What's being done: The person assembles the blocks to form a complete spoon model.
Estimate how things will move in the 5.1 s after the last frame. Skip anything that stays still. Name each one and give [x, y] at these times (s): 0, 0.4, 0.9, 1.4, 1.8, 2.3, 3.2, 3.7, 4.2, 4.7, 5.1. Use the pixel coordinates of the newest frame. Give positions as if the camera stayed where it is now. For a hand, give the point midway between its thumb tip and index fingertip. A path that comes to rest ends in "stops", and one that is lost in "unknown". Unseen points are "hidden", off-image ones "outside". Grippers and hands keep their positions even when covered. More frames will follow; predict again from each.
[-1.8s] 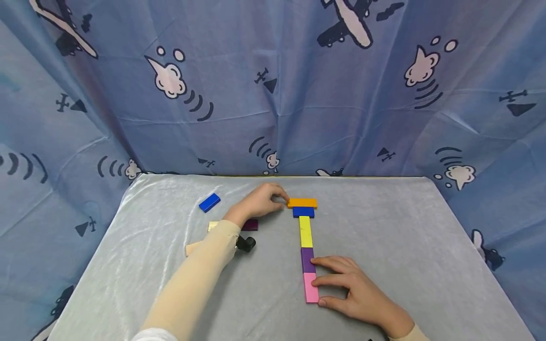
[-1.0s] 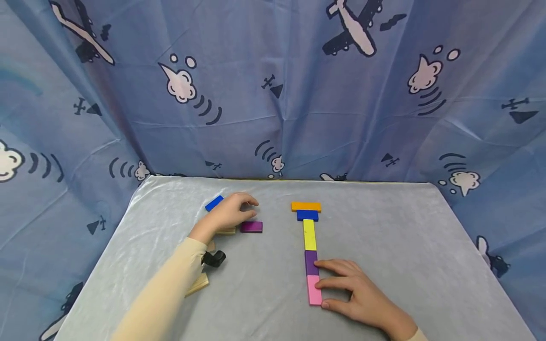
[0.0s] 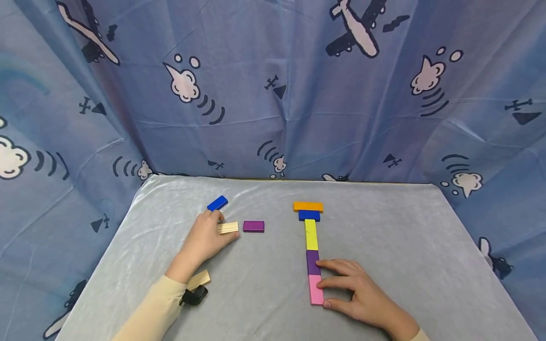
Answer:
light wooden block: [228, 227] [229, 227] [227, 225] [231, 216] [249, 203] [271, 192] [291, 191] stops
left hand: [241, 228] [242, 228] [239, 227] [242, 218] [257, 207] [280, 196] [298, 194] [301, 197] [301, 197] [289, 198] [273, 199]

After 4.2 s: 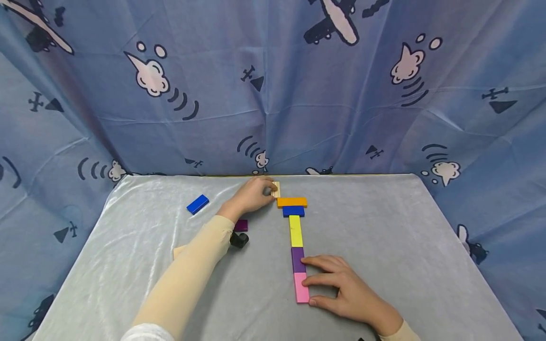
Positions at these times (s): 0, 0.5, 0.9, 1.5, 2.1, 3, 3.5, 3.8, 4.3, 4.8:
light wooden block: [175, 285] [175, 285] [175, 285] [175, 285] [175, 285] [169, 292] [169, 292] [169, 291] [175, 294] [204, 270]
left hand: [285, 193] [273, 195] [256, 197] [231, 205] [208, 231] [185, 281] [182, 288] [183, 288] [190, 292] [216, 266]

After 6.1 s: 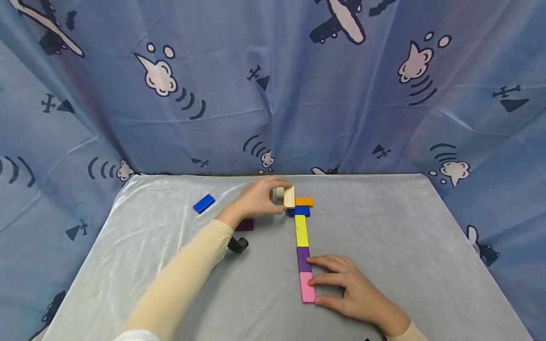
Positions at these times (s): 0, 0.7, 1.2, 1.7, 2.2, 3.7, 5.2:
light wooden block: [289, 196] [304, 187] [309, 186] [310, 188] stops
left hand: [297, 198] [312, 188] [318, 188] [320, 189] [319, 191] [263, 177] [246, 227]

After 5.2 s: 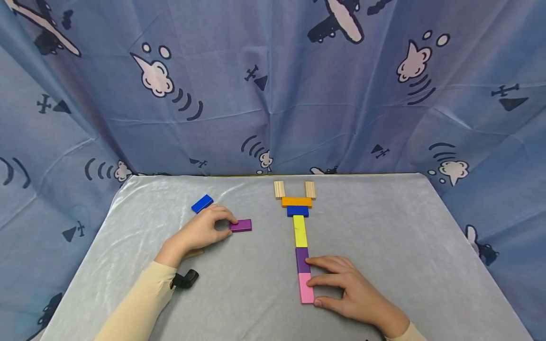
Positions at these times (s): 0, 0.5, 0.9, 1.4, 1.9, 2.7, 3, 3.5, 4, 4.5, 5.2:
magenta-purple block: [241, 225] [244, 221] [251, 212] [265, 201] [281, 194] [297, 192] stops
left hand: [244, 228] [247, 223] [255, 215] [268, 203] [284, 195] [300, 193] [301, 193] [298, 194] [291, 191] [275, 193] [246, 201]

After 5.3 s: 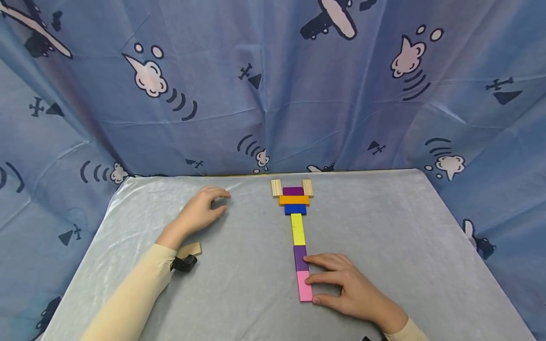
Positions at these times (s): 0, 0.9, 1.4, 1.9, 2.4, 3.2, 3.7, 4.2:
blue block: hidden [200, 204] [199, 204] [199, 204] [199, 204] [228, 185] [258, 173] [277, 173]
left hand: [238, 201] [206, 209] [206, 208] [207, 208] [205, 208] [233, 189] [262, 176] [282, 176]

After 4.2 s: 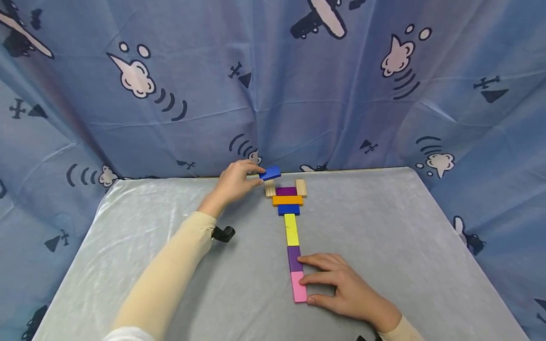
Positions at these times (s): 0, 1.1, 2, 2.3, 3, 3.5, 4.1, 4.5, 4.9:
blue block: [270, 173] [286, 181] stops
left hand: [274, 177] [291, 183] [289, 185] [286, 183] [257, 185] [242, 193] [213, 214] [198, 233] [194, 247]

